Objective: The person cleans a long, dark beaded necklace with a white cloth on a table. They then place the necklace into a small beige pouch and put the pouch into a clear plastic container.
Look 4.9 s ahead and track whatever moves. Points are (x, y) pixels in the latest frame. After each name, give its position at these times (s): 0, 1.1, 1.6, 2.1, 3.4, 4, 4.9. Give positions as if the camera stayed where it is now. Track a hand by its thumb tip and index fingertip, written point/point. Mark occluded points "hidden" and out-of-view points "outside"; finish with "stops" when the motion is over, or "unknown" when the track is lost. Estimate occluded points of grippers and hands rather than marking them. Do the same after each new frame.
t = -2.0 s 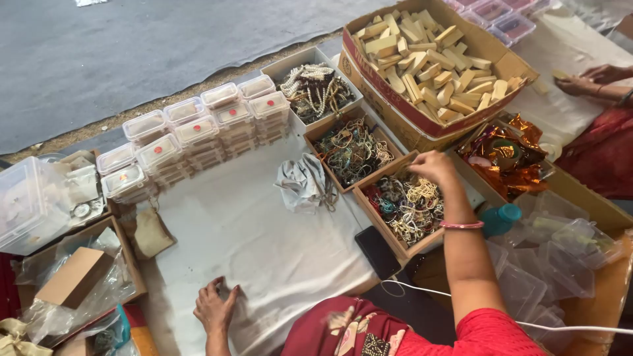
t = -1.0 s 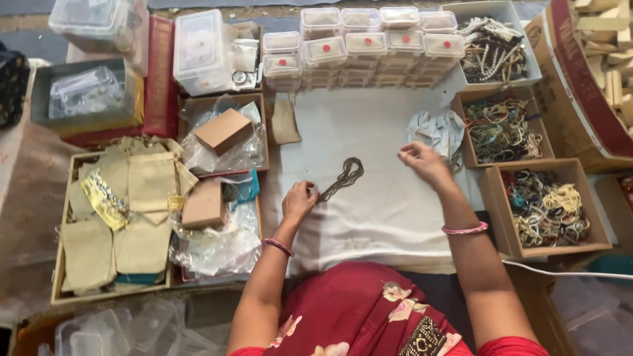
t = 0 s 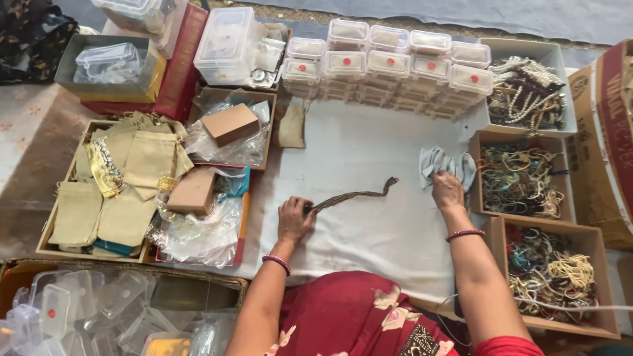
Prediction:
long dark beaded necklace: (354, 195) (344, 198) (375, 196) (351, 198) (358, 195) (351, 197) (369, 196)
white cleaning cloth: (445, 165) (361, 182) (347, 189) (373, 163) (412, 175) (394, 179) (324, 195)
right hand: (428, 183)/(427, 173) (377, 194)/(368, 184) (348, 208)/(333, 199) (374, 182)/(372, 177) (414, 194)/(407, 184) (407, 196)/(401, 190) (339, 212)/(328, 203)

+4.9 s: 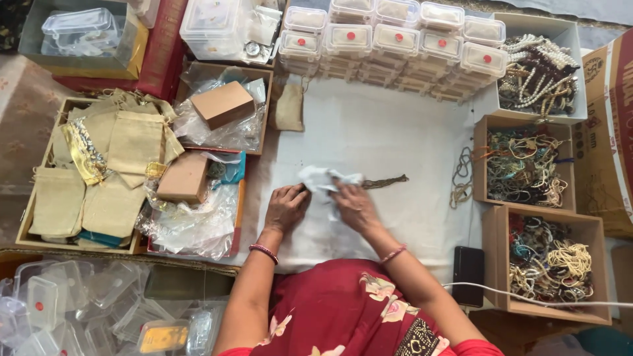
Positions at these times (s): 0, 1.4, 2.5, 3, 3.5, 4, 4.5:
long dark beaded necklace: (374, 184) (372, 183) (355, 182) (346, 185) (354, 185) (364, 187) (350, 186)
white cleaning cloth: (327, 183) (320, 185) (409, 167) (387, 180) (452, 177) (450, 177) (381, 150)
left hand: (305, 200)/(306, 192) (305, 201)/(303, 196) (304, 196)/(308, 185) (304, 197)/(310, 187) (310, 191)/(308, 187) (312, 181)/(308, 180) (314, 183)/(307, 183)
right hand: (342, 200)/(331, 191) (335, 201)/(321, 186) (410, 180)/(415, 168) (401, 191)/(391, 182) (406, 190)/(400, 183) (419, 179)/(418, 169) (384, 165)/(376, 155)

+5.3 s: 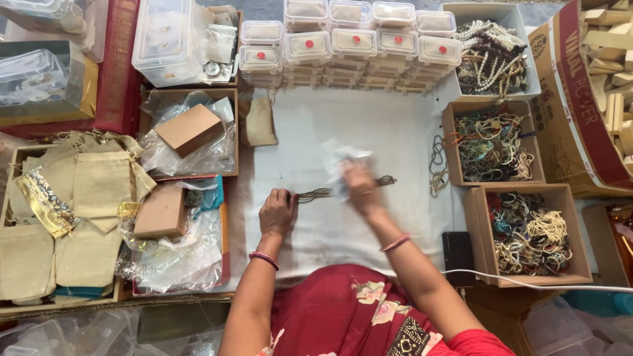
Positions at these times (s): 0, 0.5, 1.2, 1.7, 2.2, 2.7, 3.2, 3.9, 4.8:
long dark beaded necklace: (324, 192) (342, 188) (345, 188) (333, 192) (355, 188) (334, 192) (340, 188) (345, 188) (348, 189)
white cleaning cloth: (346, 163) (400, 174) (404, 171) (360, 182) (310, 193) (363, 167) (400, 181) (399, 167) (428, 164)
right hand: (351, 178)/(344, 164) (395, 189)/(389, 171) (405, 182)/(400, 169) (367, 195)/(355, 179) (324, 202)/(310, 195) (364, 176)/(362, 170) (406, 189)/(396, 176) (410, 173)/(393, 163) (398, 181)/(396, 175)

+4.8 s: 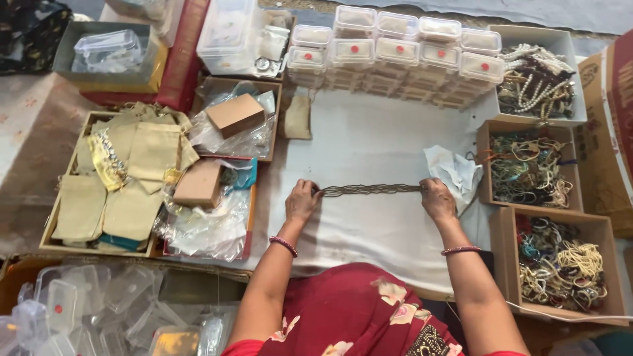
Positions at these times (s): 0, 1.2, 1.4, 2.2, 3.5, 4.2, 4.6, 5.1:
long dark beaded necklace: (370, 189) (359, 187) (390, 185) (340, 187) (351, 187) (357, 185) (390, 184) (373, 186)
white cleaning cloth: (454, 175) (360, 159) (341, 174) (367, 178) (377, 179) (393, 177) (357, 172) (444, 180)
right hand: (422, 189)/(420, 183) (370, 175)/(367, 174) (343, 199)/(330, 184) (379, 199)/(366, 187) (391, 199)/(381, 189) (406, 198)/(392, 184) (363, 192)/(356, 183) (437, 195)/(431, 183)

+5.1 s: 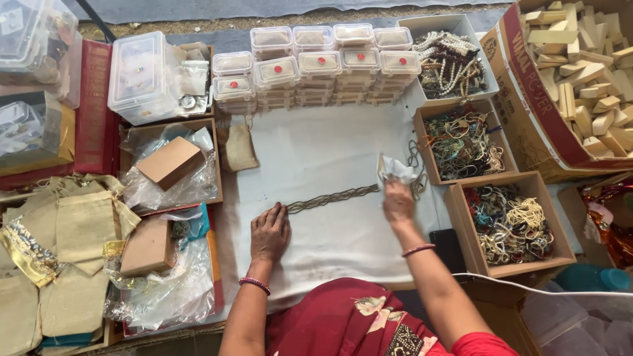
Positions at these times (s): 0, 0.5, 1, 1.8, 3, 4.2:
long dark beaded necklace: (333, 198) (323, 199) (332, 201) (342, 206) (351, 206) (337, 209)
white cleaning cloth: (397, 173) (362, 178) (422, 198) (423, 192) (308, 209) (383, 188)
left hand: (287, 222)/(283, 206) (285, 221)/(281, 205) (286, 213)/(277, 208) (291, 227)/(293, 215) (290, 230)/(288, 215) (291, 228)/(289, 211)
right hand: (394, 189)/(386, 179) (374, 198)/(361, 188) (385, 194)/(379, 182) (416, 200)/(410, 185) (313, 223)/(299, 217) (390, 199)/(381, 190)

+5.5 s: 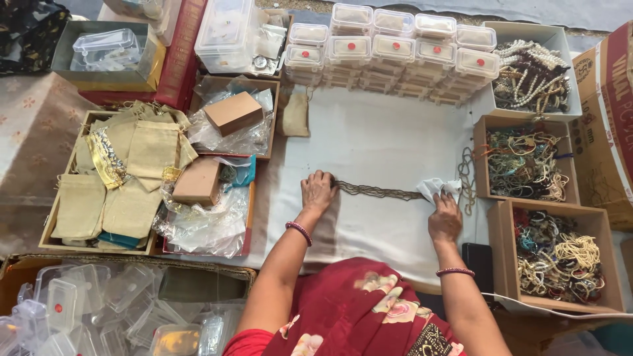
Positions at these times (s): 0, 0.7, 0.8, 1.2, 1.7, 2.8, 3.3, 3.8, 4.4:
long dark beaded necklace: (378, 192) (397, 194) (389, 193) (379, 193) (370, 191) (376, 193) (383, 186) (386, 191) (371, 188)
white cleaning cloth: (439, 191) (356, 174) (347, 184) (435, 182) (417, 189) (472, 211) (472, 211) (460, 193) (432, 187)
left hand: (338, 189)/(331, 179) (331, 187)/(330, 182) (329, 187)/(329, 184) (332, 190)/(332, 186) (330, 188)/(330, 186) (335, 187)/(330, 184) (334, 185)/(331, 183) (331, 199)/(333, 182) (328, 195)/(328, 181)
right hand: (441, 205)/(435, 194) (367, 192)/(363, 183) (352, 203)/(345, 194) (436, 199)/(432, 185) (425, 206)/(415, 194) (434, 197)/(430, 188) (436, 192)/(433, 191) (449, 198)/(445, 186) (425, 204)/(414, 190)

